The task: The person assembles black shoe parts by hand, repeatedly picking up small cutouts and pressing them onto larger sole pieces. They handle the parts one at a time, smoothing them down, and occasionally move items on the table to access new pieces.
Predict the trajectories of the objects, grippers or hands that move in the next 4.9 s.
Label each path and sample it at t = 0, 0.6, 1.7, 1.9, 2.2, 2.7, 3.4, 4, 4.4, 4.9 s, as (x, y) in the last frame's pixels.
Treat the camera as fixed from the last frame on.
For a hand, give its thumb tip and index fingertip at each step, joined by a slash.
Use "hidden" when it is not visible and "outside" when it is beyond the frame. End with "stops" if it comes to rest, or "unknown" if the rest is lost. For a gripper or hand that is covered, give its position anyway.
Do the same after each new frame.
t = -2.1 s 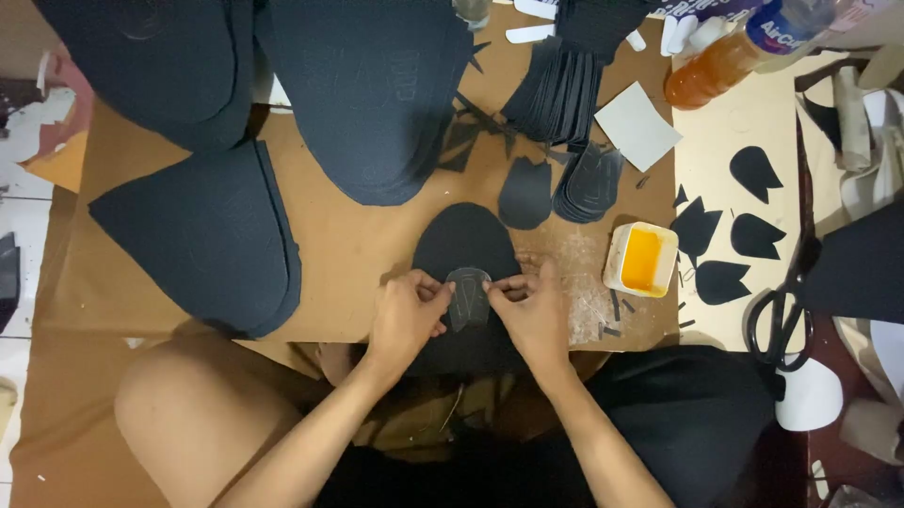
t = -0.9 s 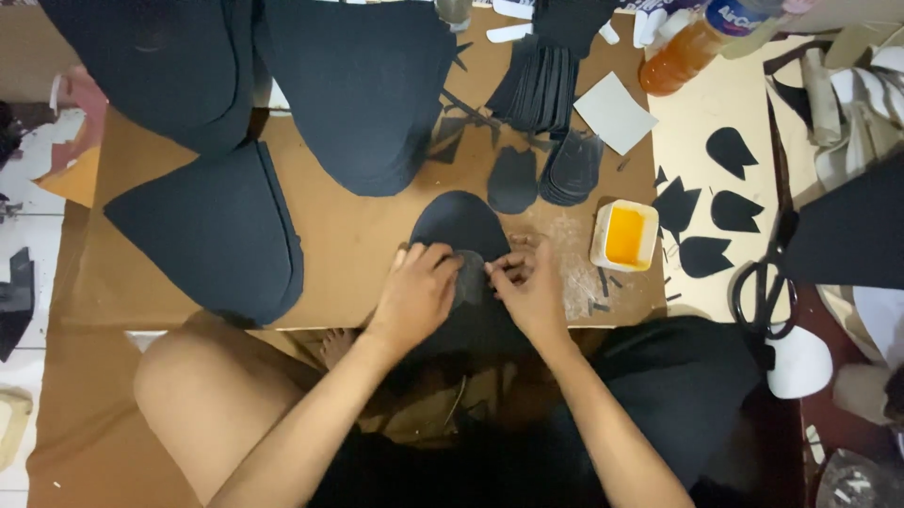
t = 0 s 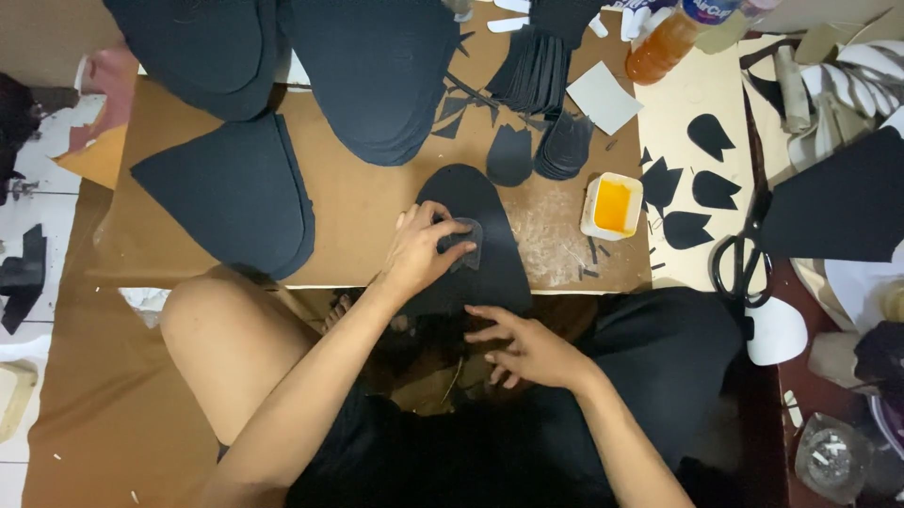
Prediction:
left hand: (471, 246)/(466, 232) (476, 256)/(466, 233) (460, 272)/(453, 219) (455, 267)/(444, 216) (463, 265)/(461, 228) (472, 267)/(468, 228) (460, 271)/(460, 232) (457, 265)/(460, 231) (471, 295)/(460, 249) (461, 253)/(462, 219)
right hand: (495, 358)/(466, 309) (476, 342)/(471, 300) (471, 260)/(503, 194) (492, 244)/(520, 202) (535, 241)/(557, 195) (475, 252)/(491, 206) (446, 253)/(473, 200) (445, 327)/(462, 261) (477, 268)/(501, 211) (477, 221)/(493, 187)

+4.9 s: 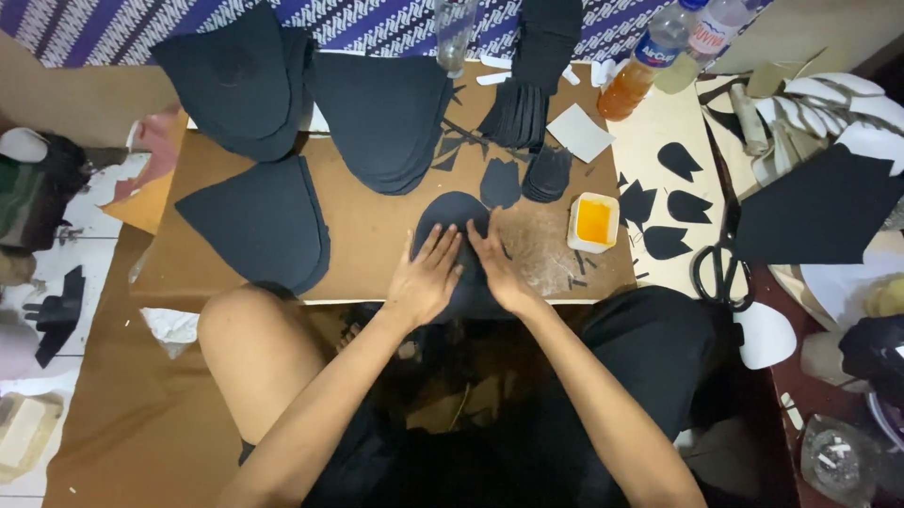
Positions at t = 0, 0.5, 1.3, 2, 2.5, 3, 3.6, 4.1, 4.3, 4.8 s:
large black rounded sole piece: (460, 257) (462, 257) (470, 259) (468, 256) (259, 24) (230, 80) stops
small black tulip-shaped cutout: hidden hidden (473, 253) (470, 263) outside (231, 74) hidden hidden hidden (229, 72)
large black rounded sole piece: (379, 113) (379, 113) (379, 113) (379, 113) (379, 113) (379, 113) (388, 93) (398, 57) (436, 63) (459, 248)
left hand: (461, 266)/(461, 237) (508, 234)/(487, 197) (478, 212)/(466, 188) (476, 222)/(452, 209) outside (251, 111)/(234, 137) (369, 117)/(315, 105) (379, 79)/(330, 62) (391, 103)/(384, 104) (437, 243)/(428, 238)
right hand: (473, 233)/(487, 207) (545, 237)/(551, 215) (527, 233)/(555, 212) (557, 222)/(589, 201) (561, 229)/(584, 205) (558, 226)/(587, 204) (580, 221)/(595, 215) (609, 212)/(610, 214) (597, 229)/(604, 241) (602, 228)/(613, 237)

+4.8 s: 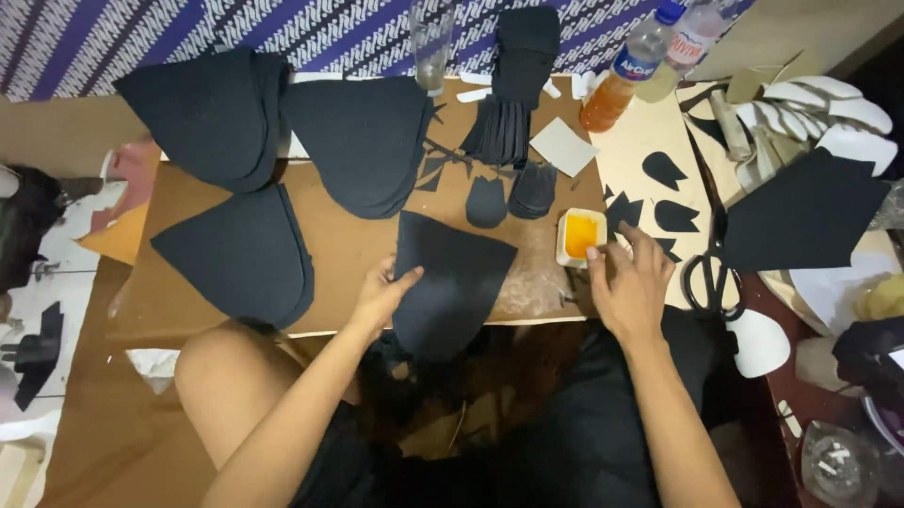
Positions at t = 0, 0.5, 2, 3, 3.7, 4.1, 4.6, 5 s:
large black rounded sole piece: (446, 281) (446, 269) (439, 273) (438, 273) (421, 282) (456, 296) (452, 297) (453, 282)
left hand: (425, 268)/(416, 262) (436, 255)/(418, 222) (429, 259)/(431, 233) (423, 270)/(429, 236) (404, 269)/(412, 252) (454, 246)/(471, 234) (426, 282)/(394, 263) (434, 247)/(417, 233)
right hand: (592, 250)/(602, 257) (479, 301)/(466, 269) (458, 304)/(436, 291) (470, 302)/(441, 298) (597, 253)/(603, 237) (575, 240)/(580, 251) (591, 259)/(607, 264) (580, 261)/(590, 272)

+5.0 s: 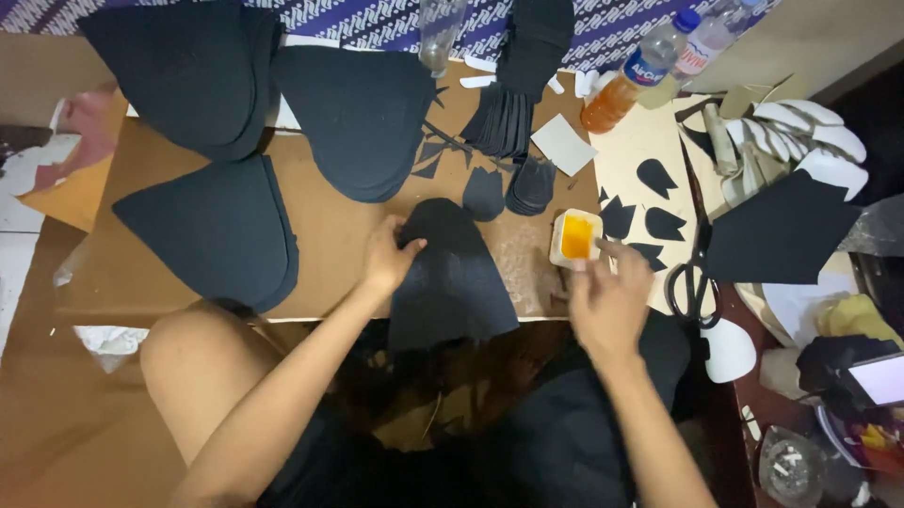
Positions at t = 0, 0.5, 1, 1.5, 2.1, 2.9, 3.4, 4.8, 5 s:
left hand: (424, 240)/(408, 224) (414, 237)/(404, 229) (417, 236)/(408, 224) (423, 234)/(417, 221) (423, 234)/(418, 223) (423, 233)/(417, 222) (425, 235)/(419, 222) (411, 225)/(407, 213) (409, 226)/(407, 213)
right hand: (578, 263)/(586, 274) (449, 295)/(448, 259) (447, 290)/(437, 261) (456, 287)/(433, 271) (458, 324)/(434, 308) (456, 305)/(440, 277) (454, 318)/(441, 292) (604, 237)/(620, 190) (607, 235)/(619, 190)

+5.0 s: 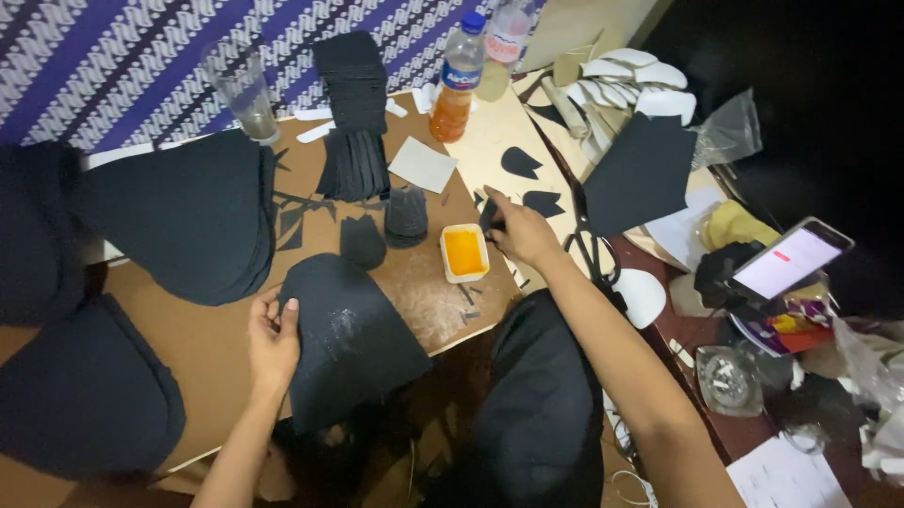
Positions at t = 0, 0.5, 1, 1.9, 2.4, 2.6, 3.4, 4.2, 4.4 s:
small black tulip-shaped cutout: (492, 216) (455, 272) (397, 360) (355, 348) (344, 339) (346, 336) (347, 336) (341, 334) (340, 333)
left hand: (293, 302)/(287, 289) (296, 315)/(277, 287) (373, 383)/(366, 338) (328, 344)/(329, 345) (322, 335)/(320, 340) (322, 334)/(321, 340) (325, 334)/(322, 341) (310, 331)/(314, 321) (310, 334)/(322, 324)
right hand: (492, 237)/(486, 191) (508, 211)/(506, 177) (393, 359)/(371, 308) (363, 332)/(375, 296) (351, 321)/(369, 285) (354, 316)/(372, 282) (354, 317)/(376, 287) (362, 310)/(365, 284) (356, 312)/(350, 290)

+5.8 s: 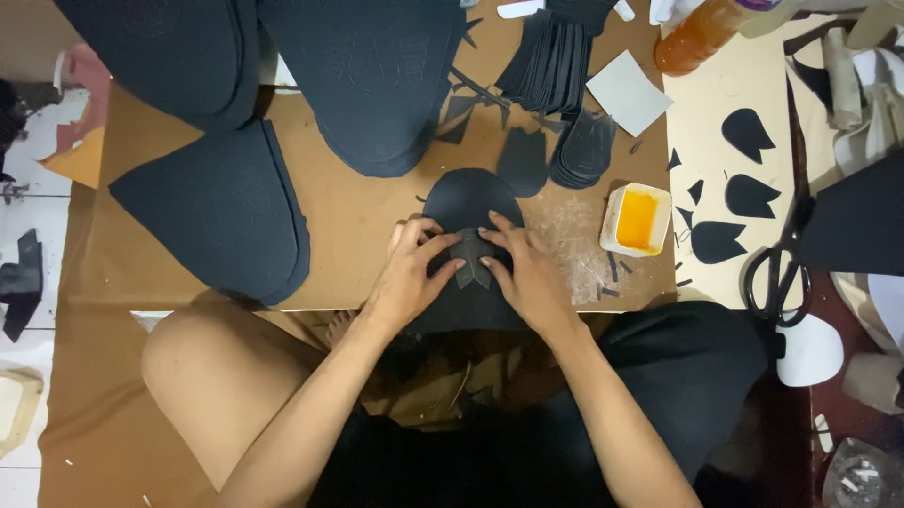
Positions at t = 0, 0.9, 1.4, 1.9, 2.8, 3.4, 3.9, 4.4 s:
small black tulip-shaped cutout: (472, 258) (472, 267) hidden hidden (482, 280) stops
left hand: (461, 261)/(457, 240) (459, 283)/(459, 241) (477, 309)/(473, 254) (478, 311)/(477, 249) (478, 297)/(481, 241) (463, 277)/(470, 259) (462, 280)/(466, 237) (463, 284)/(467, 239)
right hand: (485, 257)/(491, 216) (484, 282)/(480, 226) (464, 294)/(483, 237) (435, 304)/(476, 238) (440, 354)/(475, 273) (455, 303)/(489, 237) (450, 293)/(480, 230) (486, 322)/(500, 258)

